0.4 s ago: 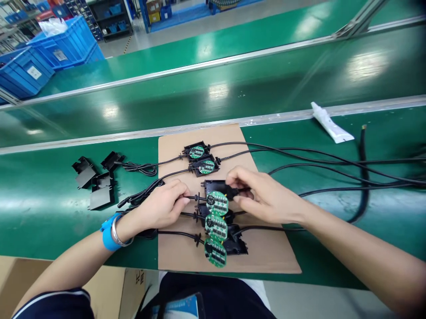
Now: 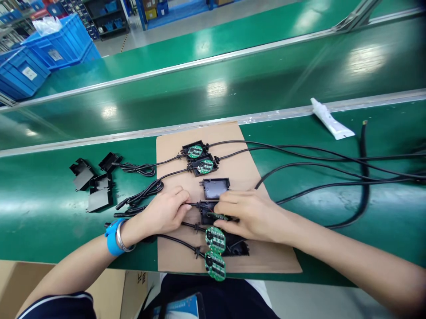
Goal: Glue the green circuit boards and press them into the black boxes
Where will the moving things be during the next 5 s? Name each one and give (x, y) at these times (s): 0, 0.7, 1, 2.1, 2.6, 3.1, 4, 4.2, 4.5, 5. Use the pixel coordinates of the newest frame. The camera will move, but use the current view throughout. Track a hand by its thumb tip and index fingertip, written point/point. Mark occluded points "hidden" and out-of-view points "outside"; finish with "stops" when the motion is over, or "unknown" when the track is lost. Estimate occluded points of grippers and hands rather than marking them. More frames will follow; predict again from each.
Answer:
green circuit board with black cables: (219, 214) (206, 187) stops
green circuit board with black cables: (215, 239) (215, 239) (215, 240) (215, 211) stops
green circuit board with black cables: (215, 266) (215, 266) (215, 266) (215, 266) (237, 239) (217, 239) stops
white glue tube: (331, 121) (331, 121) (331, 121) (331, 121) (331, 121) (331, 121) (313, 134) (248, 179) (213, 175) (213, 186)
left hand: (187, 203)/(188, 206) (177, 195)/(178, 190) (213, 257)/(201, 220) (190, 234)/(192, 228) (196, 246)/(192, 245) (178, 229)/(177, 234) (229, 221)/(231, 204) (246, 211)/(242, 213) (219, 202)/(222, 207) (216, 206)/(216, 226)
right hand: (220, 218)/(221, 213) (228, 193)/(224, 183) (214, 247)/(217, 237) (245, 218)/(241, 215) (278, 222)/(274, 226) (265, 231)/(260, 236) (297, 119)/(295, 133) (247, 191)/(234, 188) (217, 198)/(224, 206) (230, 214)/(209, 201)

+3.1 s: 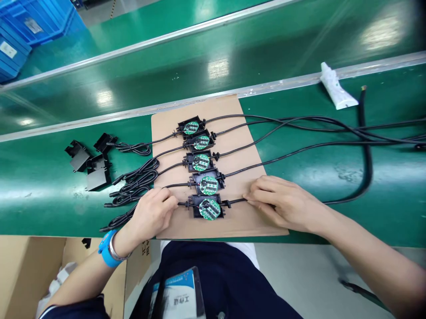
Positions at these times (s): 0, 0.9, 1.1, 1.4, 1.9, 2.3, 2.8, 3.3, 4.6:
white glue tube: (337, 89) (316, 97) (242, 148) (205, 148) (203, 158) (185, 71) (169, 90) (167, 91) (175, 85)
left hand: (173, 203)/(173, 208) (220, 189)/(223, 173) (236, 178)/(234, 182) (210, 170)/(215, 179) (209, 177)/(208, 196) (203, 198)/(207, 196) (208, 194)/(206, 183) stops
right hand: (256, 201)/(252, 206) (298, 82)/(295, 99) (236, 154)/(226, 157) (208, 167)/(216, 176) (220, 181)/(200, 169) (179, 59)/(184, 81) (161, 75)/(175, 94) (158, 81)/(176, 95) (166, 73)/(186, 87)

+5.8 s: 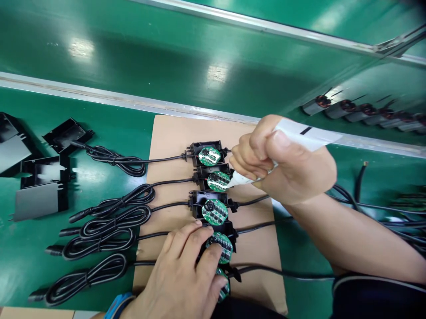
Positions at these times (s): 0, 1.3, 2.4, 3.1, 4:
white glue tube: (283, 151) (260, 199) (288, 211) (311, 214) (301, 306)
left hand: (222, 270)/(223, 246) (225, 278)/(226, 248) (226, 277)/(226, 248) (224, 285)/(232, 268) (218, 304)/(230, 291)
right hand: (271, 138)/(269, 162) (256, 197)/(254, 214) (286, 202)/(283, 222) (315, 206)/(305, 224) (277, 297)/(279, 306)

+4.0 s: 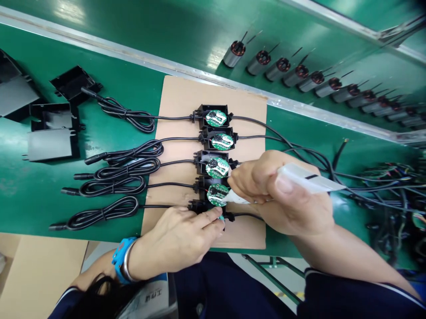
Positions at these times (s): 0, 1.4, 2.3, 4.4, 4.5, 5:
green circuit board with black cables: (220, 222) (213, 221) (214, 218) (198, 201) stops
white glue tube: (290, 183) (294, 233) (302, 242) outside (282, 288) (307, 176)
left hand: (213, 233)/(224, 224) (210, 237)/(205, 211) (209, 230)/(207, 208) (295, 313)/(282, 276) (320, 305)/(283, 251) (292, 256)/(286, 218)
right hand: (273, 177)/(270, 197) (301, 263)/(285, 259) (297, 260)/(294, 269) unknown

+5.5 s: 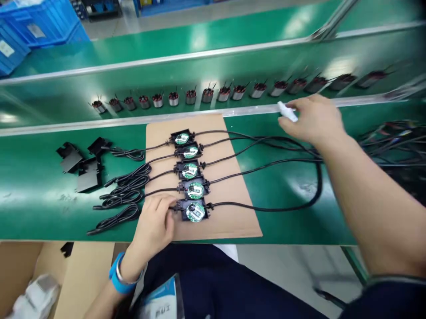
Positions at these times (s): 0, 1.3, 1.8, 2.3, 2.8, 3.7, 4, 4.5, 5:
white glue tube: (293, 114) (290, 124) stops
open black plastic box: (193, 210) (194, 209) (195, 210) (197, 214) (197, 213) (203, 212) (203, 212) (201, 212) (201, 210)
left hand: (168, 213)/(178, 201) (178, 214)/(177, 218) (178, 218)/(178, 222) (182, 216)/(184, 217) (179, 220)/(184, 217) (190, 224)/(204, 212) (192, 224)/(210, 214) (192, 226)/(210, 210) (198, 225)/(209, 207)
right hand: (274, 121)/(280, 130) (214, 217)/(205, 212) (209, 215)/(195, 207) (210, 224)/(196, 210) (208, 222)/(200, 215) (218, 216)/(219, 224) (221, 213)/(223, 221) (219, 209)/(218, 213) (221, 211)/(212, 208)

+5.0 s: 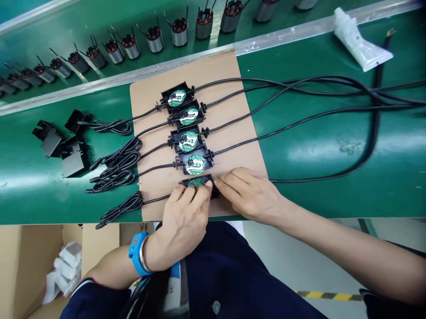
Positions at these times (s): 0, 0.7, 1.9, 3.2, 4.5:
green circuit board with black cables: (197, 185) (198, 190) (197, 194) stops
open black plastic box: (194, 160) (194, 160) (192, 167) (193, 169) (196, 169)
left hand: (198, 203)/(211, 183) (180, 196)/(182, 194) (172, 171)/(172, 174) (172, 172)/(174, 181) (189, 179)/(197, 177)
right hand: (224, 187)/(214, 184) (184, 212)/(186, 191) (221, 166)/(209, 168) (206, 173)/(200, 172) (220, 175)/(222, 180)

